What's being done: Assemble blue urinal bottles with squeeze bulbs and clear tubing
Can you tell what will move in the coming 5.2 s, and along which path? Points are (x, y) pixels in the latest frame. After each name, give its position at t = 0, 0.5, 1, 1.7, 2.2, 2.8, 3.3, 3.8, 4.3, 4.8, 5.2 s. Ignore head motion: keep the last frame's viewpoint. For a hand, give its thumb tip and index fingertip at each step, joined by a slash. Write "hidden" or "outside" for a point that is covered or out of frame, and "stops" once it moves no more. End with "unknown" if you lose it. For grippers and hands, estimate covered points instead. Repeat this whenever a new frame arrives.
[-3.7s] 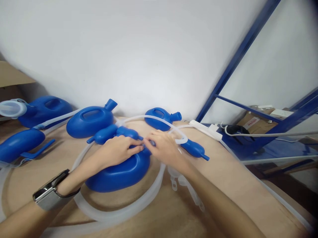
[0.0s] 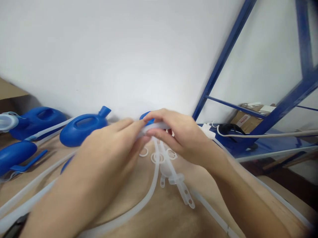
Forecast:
clear corrugated tube with cap: (152, 127) (116, 126) (51, 166) (59, 162) (61, 162) (58, 177) (55, 181) (48, 197) (47, 165) (65, 140) (71, 140)
blue squeeze bulb with hook: hidden hidden (185, 129) (180, 121) (183, 120) (186, 122) (190, 128) (190, 127) (191, 125) (189, 125) (196, 125)
left hand: (147, 136)/(150, 132) (133, 123)/(127, 124) (149, 136)/(147, 137) (145, 134)/(146, 134) (151, 133)/(152, 131) (155, 132)/(155, 128) (157, 132)/(151, 143) (154, 129)/(143, 145) (144, 136)/(155, 129) (155, 138)/(147, 137) (155, 137)/(156, 134)

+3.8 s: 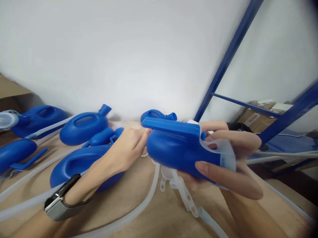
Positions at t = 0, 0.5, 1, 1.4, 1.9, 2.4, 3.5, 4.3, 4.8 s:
clear corrugated tube with cap: (30, 204) (27, 169) (53, 140) (56, 140) (50, 140) (37, 130) (16, 77) (17, 82) (12, 89)
blue squeeze bulb with hook: (192, 127) (191, 125) (190, 125) (197, 125) (200, 132) (204, 144) (206, 108) (208, 115) (201, 117)
left hand: (152, 129)/(139, 147) (140, 137)/(152, 128) (152, 138)/(145, 137) (152, 138)/(154, 135) (157, 144)/(146, 156) (162, 138)/(144, 161) (149, 131)/(148, 126) (143, 122)/(149, 116) (147, 125)/(149, 144)

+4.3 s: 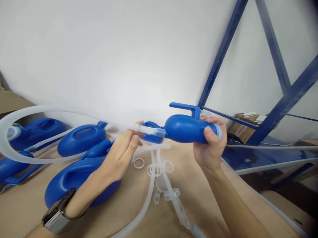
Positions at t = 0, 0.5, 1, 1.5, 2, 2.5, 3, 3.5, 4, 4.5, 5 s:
clear corrugated tube with cap: (50, 108) (46, 114) (58, 129) (56, 161) (55, 161) (51, 143) (50, 139) (32, 137) outside hidden outside
blue squeeze bulb with hook: (190, 129) (185, 131) (183, 137) (179, 147) (179, 141) (177, 134) (184, 134) (168, 131) (154, 156) (163, 152) (82, 136)
left hand: (138, 136)/(144, 129) (141, 138)/(144, 155) (151, 145)/(141, 161) (147, 151)/(143, 157) (151, 149)/(143, 165) (150, 143)/(150, 161) (141, 146)/(141, 140) (130, 145)/(133, 131) (118, 163)/(116, 168) (109, 171)/(128, 158) (69, 148)/(61, 169)
right hand: (202, 127)/(207, 123) (194, 131)/(200, 126) (192, 141)/(199, 133) (181, 158)/(189, 153) (188, 152)/(199, 154) (190, 141)/(198, 138) (197, 137)/(201, 128) (180, 140)/(182, 113) (164, 177)/(177, 143) (175, 171)/(188, 134) (132, 170)/(130, 147)

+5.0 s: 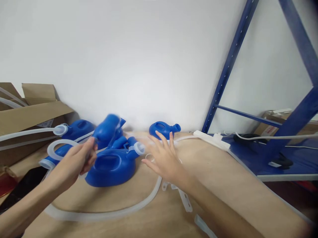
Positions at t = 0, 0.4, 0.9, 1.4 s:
blue urinal bottle: (111, 167) (113, 167) (121, 153) (136, 133)
clear corrugated tube with cap: (55, 144) (58, 139) (53, 141) (68, 122)
blue squeeze bulb with hook: (107, 131) (116, 136) (113, 140) (123, 121)
left hand: (99, 138)/(95, 153) (111, 142)/(107, 156) (105, 161)/(104, 173) (116, 150)/(109, 125)
right hand: (142, 159)/(141, 141) (127, 160)/(128, 143) (133, 151)/(136, 142) (155, 135)/(161, 132)

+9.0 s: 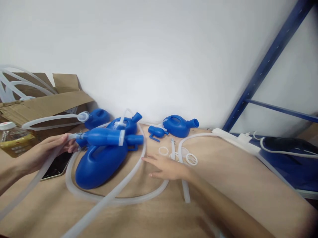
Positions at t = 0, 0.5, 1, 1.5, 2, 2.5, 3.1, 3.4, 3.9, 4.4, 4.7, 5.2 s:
blue urinal bottle: (101, 165) (101, 165) (101, 165) (101, 165) (101, 165) (101, 165) (95, 152) (92, 147) (91, 141) (91, 141) (96, 136) (101, 131)
clear corrugated tube with cap: (114, 193) (96, 176) (102, 187) (106, 171) (104, 80) (99, 142) (102, 165) (130, 170) stops
blue squeeze bulb with hook: (103, 137) (103, 141) (93, 135) (91, 133) (106, 139) (122, 145) stops
blue urinal bottle: (125, 125) (125, 125) (125, 125) (125, 125) (125, 125) (125, 125) (125, 125) (125, 125) (119, 123) (143, 104) (162, 120) (150, 141)
left hand: (71, 134)/(69, 146) (75, 142)/(66, 146) (70, 146)/(82, 141) (58, 142)/(77, 138) (75, 146)/(76, 145) (103, 171)/(111, 161) (110, 159)/(115, 146) (103, 156)/(108, 143) (101, 154)/(108, 141) (103, 153)/(109, 141) (108, 147)/(111, 137) (131, 127)/(131, 120)
right hand: (149, 177)/(141, 158) (148, 182)/(142, 150) (147, 176)/(141, 157) (157, 141)/(159, 129) (158, 107)/(161, 107) (127, 107)/(131, 99) (114, 134)/(108, 125) (135, 136)/(133, 122) (135, 116)/(144, 111) (153, 91)/(162, 83) (178, 102)/(189, 93) (174, 124)/(182, 119)

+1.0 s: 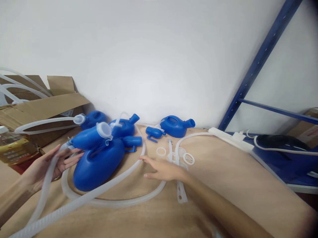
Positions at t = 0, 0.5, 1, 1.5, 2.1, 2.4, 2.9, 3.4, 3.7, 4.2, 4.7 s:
blue urinal bottle: (99, 165) (99, 165) (99, 165) (99, 165) (92, 155) (88, 150) (88, 144) (88, 143) (93, 139) (97, 134) (97, 134)
clear corrugated tube with cap: (99, 190) (103, 174) (100, 82) (96, 144) (99, 168) (128, 172) stops
blue squeeze bulb with hook: (89, 138) (87, 135) (103, 141) (119, 147) (119, 147) (119, 147) (119, 147) (119, 147) (119, 147) (119, 147) hidden
blue urinal bottle: (124, 128) (124, 128) (124, 128) (124, 128) (124, 128) (124, 128) (116, 125) (139, 105) (158, 121) (146, 142) (123, 148)
left hand: (66, 150)/(79, 144) (53, 146)/(73, 141) (71, 149)/(72, 148) (100, 174)/(108, 163) (107, 161)/(112, 148) (101, 159)/(105, 145) (98, 157)/(106, 143) (100, 156)/(106, 143) (106, 150)/(109, 139) (127, 128)/(128, 122) (145, 146)/(146, 137)
right hand: (145, 177)/(138, 158) (154, 142)/(155, 130) (155, 108)/(158, 108) (124, 109)/(128, 101) (111, 136)/(105, 128) (132, 137)/(130, 123) (132, 117)/(141, 113) (149, 93)/(158, 85) (173, 103)/(184, 94) (170, 124)/(177, 119) (150, 137)/(156, 129)

